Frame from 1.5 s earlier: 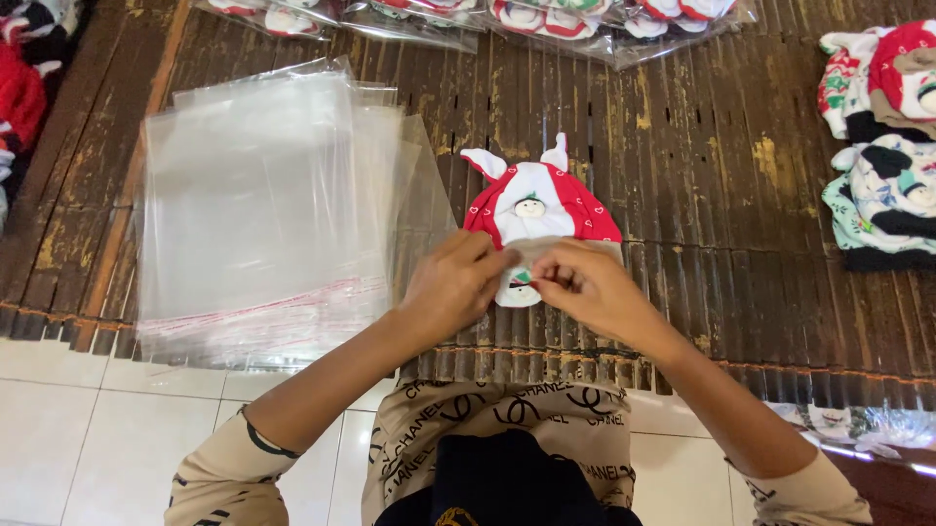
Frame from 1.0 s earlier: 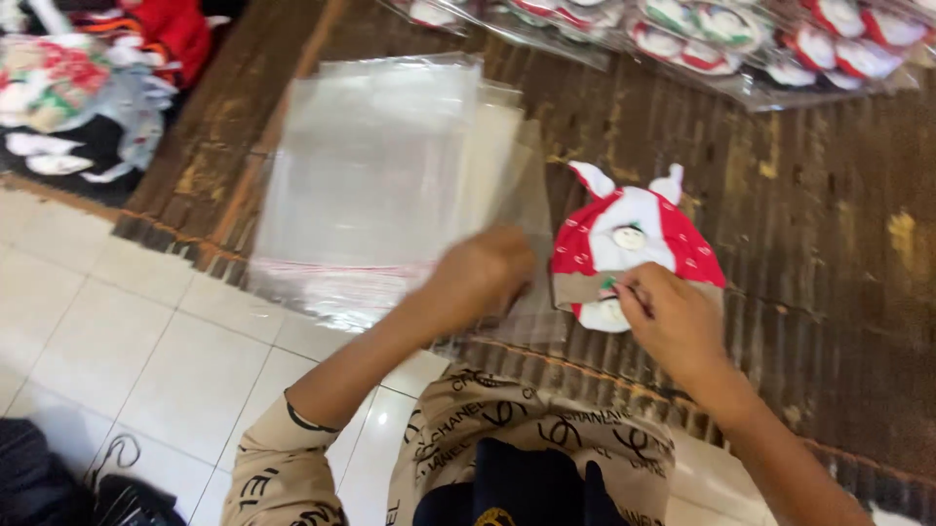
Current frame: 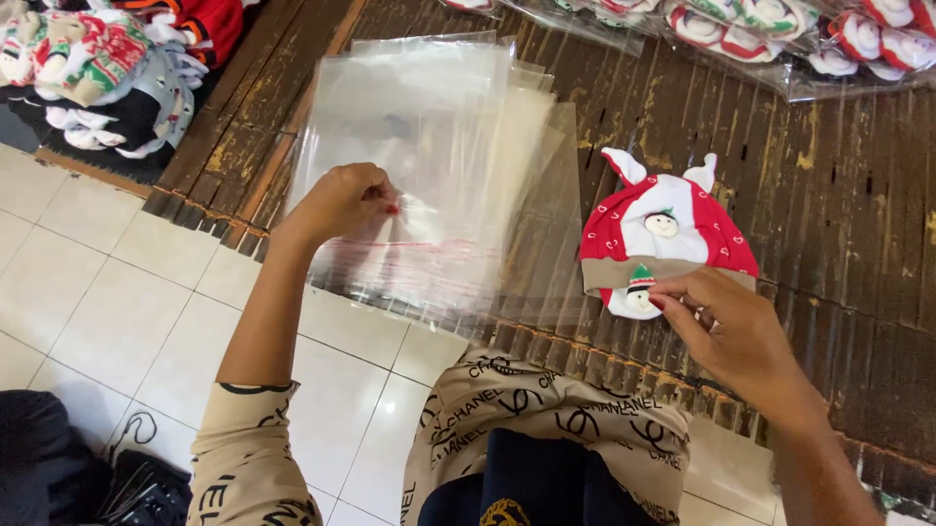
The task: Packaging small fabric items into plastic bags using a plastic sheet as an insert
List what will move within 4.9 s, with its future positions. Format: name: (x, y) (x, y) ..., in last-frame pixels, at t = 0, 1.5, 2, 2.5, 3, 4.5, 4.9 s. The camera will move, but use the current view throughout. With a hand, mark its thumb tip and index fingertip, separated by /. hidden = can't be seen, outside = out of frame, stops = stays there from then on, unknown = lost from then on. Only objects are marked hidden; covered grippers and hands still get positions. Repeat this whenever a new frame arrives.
red and white baby hat with booties: (667, 241) (667, 241) (667, 241) (667, 241) (659, 272) (757, 298) (891, 353)
clear plastic bag: (402, 175) (734, 214) (734, 213) (814, 25) (577, 114) (652, 233) (626, 240)
left hand: (385, 210)/(386, 203) (705, 247)/(736, 189) (714, 213)/(744, 179) (743, 129)/(786, 112) (561, 169)/(552, 166) (696, 272)/(689, 274) (642, 312)/(677, 289)
right hand: (660, 307)/(657, 295) (699, 219)/(705, 209) (730, 207)/(734, 216) (721, 138)/(712, 137) (713, 295)/(743, 294) (768, 318)/(810, 282) (926, 369)/outside

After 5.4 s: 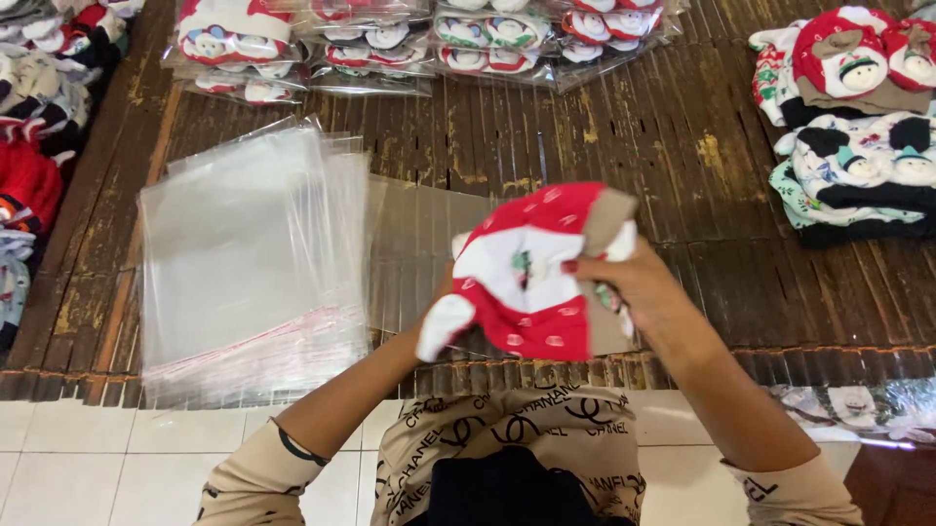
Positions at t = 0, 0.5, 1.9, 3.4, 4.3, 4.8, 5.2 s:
red and white baby hat with booties: (538, 273) (544, 285) (549, 277) (564, 224) (592, 216) (593, 238) (576, 228)
clear plastic bag: (427, 256) (432, 250) (440, 214) (535, 175) (588, 200) (589, 226) (579, 228)
left hand: (501, 270)/(510, 257) (480, 266)/(481, 257) (526, 242)/(543, 216) (536, 262)/(538, 230) (640, 282)/(647, 230) (648, 318)/(674, 276) (630, 322)/(645, 278)
right hand: (571, 272)/(582, 241) (555, 286)/(557, 203) (540, 268)/(561, 208) (580, 238)/(586, 219) (637, 254)/(640, 227) (642, 249)/(621, 234) (628, 218)/(601, 235)

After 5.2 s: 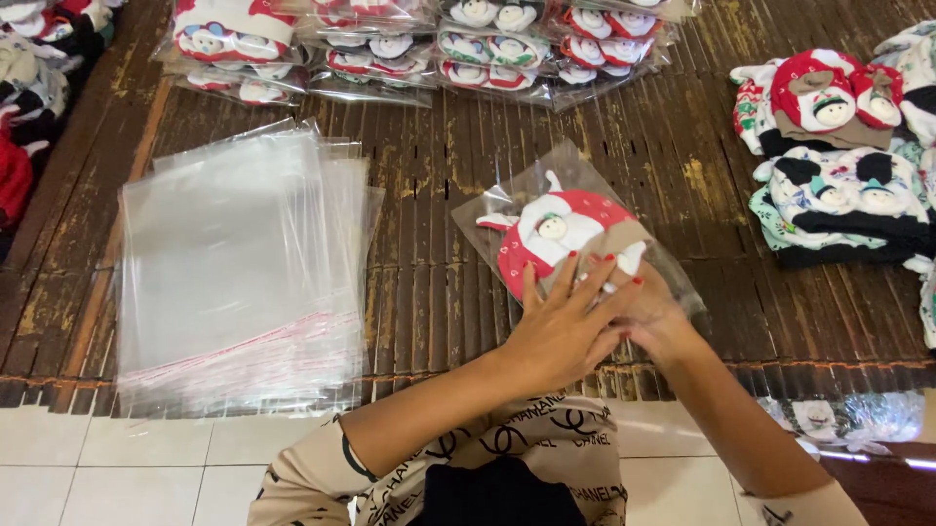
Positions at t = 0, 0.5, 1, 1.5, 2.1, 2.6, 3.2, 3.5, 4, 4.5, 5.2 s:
red and white baby hat with booties: (570, 241) (587, 259) (576, 250) (562, 248) (557, 242) (556, 233) (540, 242) (538, 232) (546, 218) (514, 223) outside
clear plastic bag: (573, 241) (590, 262) (583, 269) (568, 273) (565, 270) (559, 258) (541, 242) (540, 232) (546, 218) (517, 223) outside
left hand: (620, 332)/(635, 291) (608, 340)/(631, 297) (594, 371)/(621, 339) (541, 379)/(551, 319) (496, 302)/(472, 251) (492, 287)/(466, 233) (460, 268)/(435, 246) (482, 243)/(453, 221) (470, 283)/(469, 284) (474, 233)/(478, 232) outside
right hand: (616, 236)/(590, 251) (632, 361)/(670, 291) (571, 306)/(551, 275) (614, 442)/(578, 399) (643, 284)/(651, 293) (645, 268)/(639, 276) (614, 293)/(604, 298) (602, 243)/(610, 252) (593, 255)/(608, 253) (558, 277)/(568, 262) (559, 281)/(551, 279)

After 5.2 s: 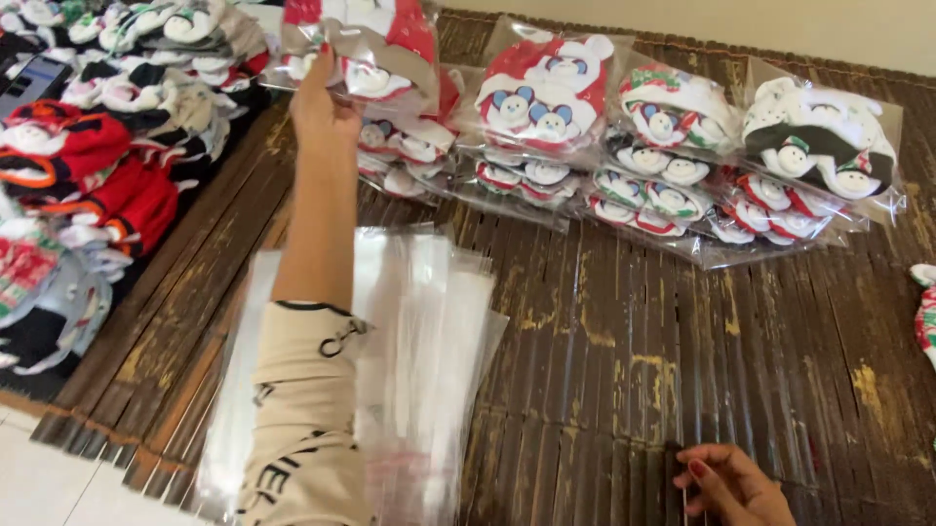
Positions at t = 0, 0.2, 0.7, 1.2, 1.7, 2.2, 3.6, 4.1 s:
red and white baby hat with booties: (363, 47) (398, 68) (404, 63) hidden hidden hidden hidden hidden
clear plastic bag: (360, 50) (398, 68) (404, 63) hidden hidden hidden hidden hidden
white baby hat with black brim: outside outside outside outside outside (707, 454) (651, 439) (641, 430)
white snowman bootie with black cuff: outside outside outside outside outside (720, 472) (648, 462) (766, 464)
white snowman bootie with black cuff: outside outside outside outside outside (783, 479) (727, 466) (722, 446)
left hand: (320, 52)/(327, 59) (367, 68)/(360, 76) (379, 83)/(328, 60) unknown
right hand: (698, 471)/(684, 461) (690, 467)/(678, 459) (684, 451)/(671, 444) outside outside outside/(726, 494) (654, 508)/(675, 478) (763, 456)/(765, 423)

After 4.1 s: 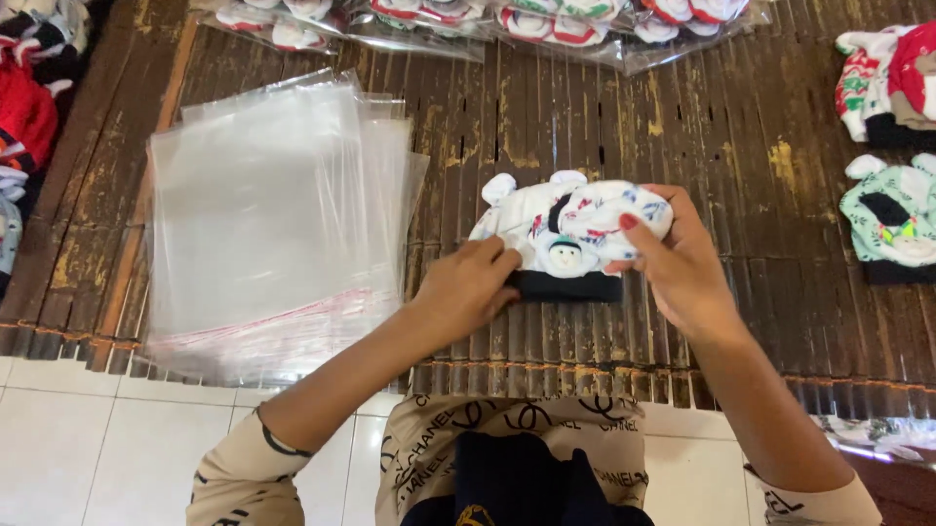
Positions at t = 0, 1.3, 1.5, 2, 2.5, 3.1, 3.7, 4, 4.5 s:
white baby hat with black brim: (544, 238) (538, 226) (533, 228) (534, 234) (522, 245) (539, 247) (539, 247) (539, 247) (557, 236)
white snowman bootie with black cuff: (617, 219) (523, 286) (515, 286) (507, 298) (529, 311) stops
white snowman bootie with black cuff: (563, 241) (563, 241) (563, 241) (563, 241) (564, 218) (559, 252) (571, 255) (635, 241) (554, 280)
left hand: (509, 293)/(511, 261) (498, 291)/(503, 257) (485, 277)/(497, 265) (485, 292)/(504, 280) (510, 279)/(513, 273) (539, 243)/(540, 237) (557, 240)/(552, 229) (558, 236)/(552, 204) (544, 244)/(553, 240)
right hand: (620, 216)/(629, 190) (534, 288)/(530, 264) (530, 299)/(523, 271) (532, 304)/(517, 285) (569, 247)/(560, 218) (599, 300)/(587, 285) (581, 307)/(588, 259) (629, 276)/(643, 228) (585, 305)/(564, 283)

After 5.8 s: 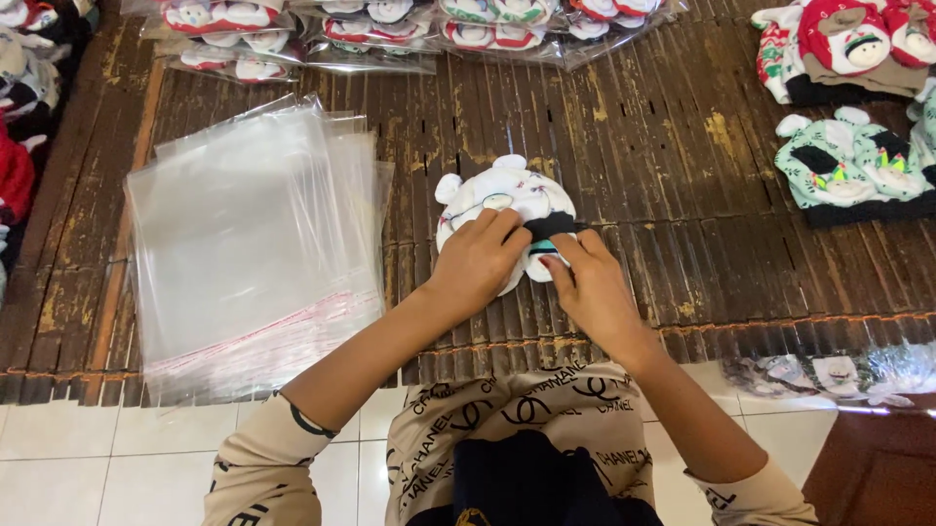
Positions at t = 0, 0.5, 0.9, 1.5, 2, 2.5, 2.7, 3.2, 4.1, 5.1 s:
white baby hat with black brim: (505, 212) (499, 218) (490, 214) (488, 216) (485, 214) (475, 221) (476, 220) (483, 216) (465, 216) (465, 216)
white snowman bootie with black cuff: (509, 281) (509, 281) (509, 281) (509, 281) (509, 281) (509, 281) (509, 281) (485, 279) (477, 277) hidden
white snowman bootie with black cuff: (546, 259) (537, 267) (537, 267) (537, 267) (526, 267) (522, 271) (528, 265) (524, 267) (529, 262) hidden
left hand: (519, 235)/(522, 238) (517, 246)/(527, 241) (527, 263)/(524, 264) (529, 275)/(524, 240) (503, 259)/(508, 238) (472, 287)/(468, 270) (479, 282)/(474, 285) (476, 288)/(481, 256) (313, 264)/(300, 239) (259, 247)/(250, 244)
right hand: (547, 262)/(547, 240) (568, 243)/(564, 228) (564, 255)/(555, 252) (555, 254)/(558, 247) (543, 259)/(538, 254) (535, 253)/(528, 248) (536, 242)/(532, 236) (531, 253)/(527, 241) (544, 237)/(538, 216) (444, 268)/(420, 259)

